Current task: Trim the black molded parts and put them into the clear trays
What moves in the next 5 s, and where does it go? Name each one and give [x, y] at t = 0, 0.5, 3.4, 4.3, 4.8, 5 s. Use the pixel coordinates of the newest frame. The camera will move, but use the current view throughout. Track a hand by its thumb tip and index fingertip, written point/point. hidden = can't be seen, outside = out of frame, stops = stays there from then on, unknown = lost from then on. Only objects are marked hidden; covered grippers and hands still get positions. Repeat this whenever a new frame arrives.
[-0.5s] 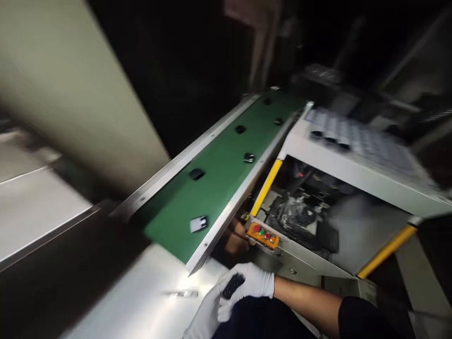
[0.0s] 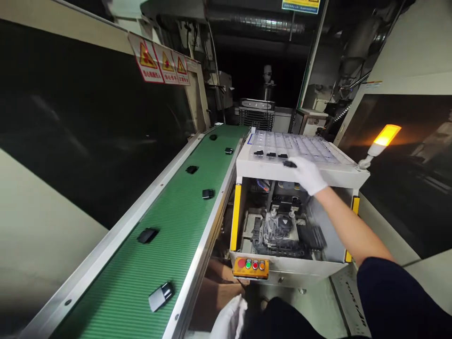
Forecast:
black molded shell: [290, 164] [295, 156] hidden hidden hidden hidden
black molded shell: [161, 296] [161, 296] [161, 296] outside outside outside
right hand: [286, 171]/[284, 166] [309, 170]/[302, 163] outside unknown

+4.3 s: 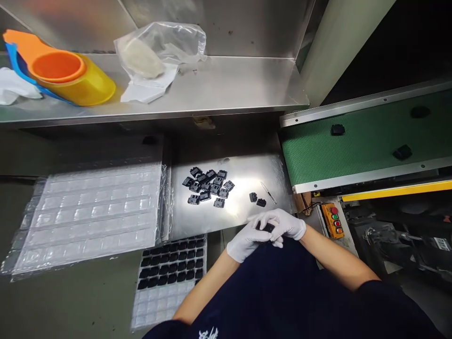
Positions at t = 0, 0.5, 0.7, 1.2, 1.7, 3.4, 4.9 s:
black molded shell: [267, 227] [260, 226] [266, 227] [314, 256] [338, 274] [338, 283] [336, 288]
trimming knife with pale handle: [268, 193] [268, 193] [276, 194] [337, 237] [363, 261] [368, 267] [366, 283]
left hand: [274, 236]/[279, 231] [270, 232]/[271, 224] [278, 233]/[277, 225] [350, 281]/[335, 263] [381, 305]/[359, 285] [382, 318]/[361, 295] [378, 328]/[360, 301]
right hand: [270, 239]/[262, 229] [264, 187]/[267, 190] [270, 189]/[272, 193] [344, 240]/[336, 236] [373, 249]/[385, 263] [370, 261]/[387, 265] [379, 289]/[391, 279]

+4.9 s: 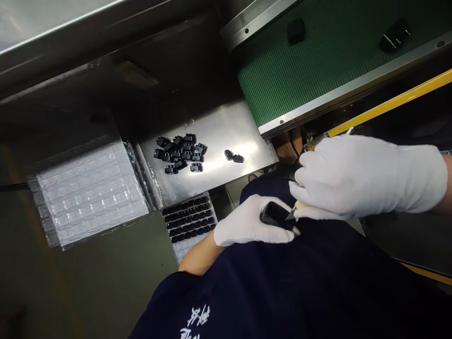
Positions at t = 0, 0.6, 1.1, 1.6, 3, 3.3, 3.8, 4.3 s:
black molded shell: [278, 217] [230, 204] [206, 178] [260, 165] [375, 186] [349, 175] [356, 169] outside
black molded shell: [296, 31] [296, 31] [296, 31] [296, 31] [320, 153] [309, 176] [304, 171] [326, 161]
trimming knife with pale handle: [299, 205] [265, 151] [248, 150] stops
left hand: [296, 243]/[294, 223] [252, 213]/[249, 193] [212, 176]/[220, 173] unknown
right hand: [291, 206]/[320, 195] [255, 149]/[263, 160] [245, 150]/[246, 151] [254, 169]/[252, 159] [386, 180]/[353, 170] [354, 164]/[325, 163] [348, 173]/[344, 165] [444, 193]/[447, 186]

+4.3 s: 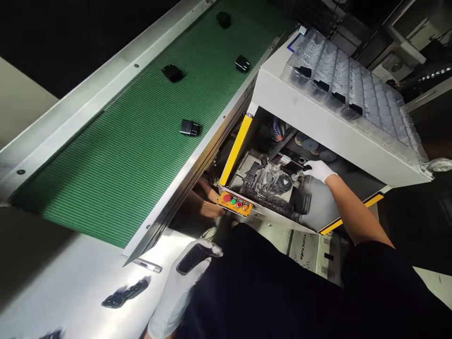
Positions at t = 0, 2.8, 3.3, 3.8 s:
trimming knife with pale handle: [146, 265] outside outside outside

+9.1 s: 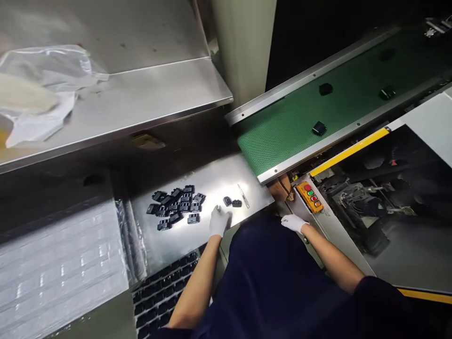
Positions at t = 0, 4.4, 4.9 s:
small black molded part: [227, 201] [224, 214] [222, 217]
left hand: [229, 212]/[218, 205] [229, 221]/[221, 219] unknown
right hand: [281, 223]/[283, 223] [253, 222]/[264, 220] [255, 221]/[265, 218]

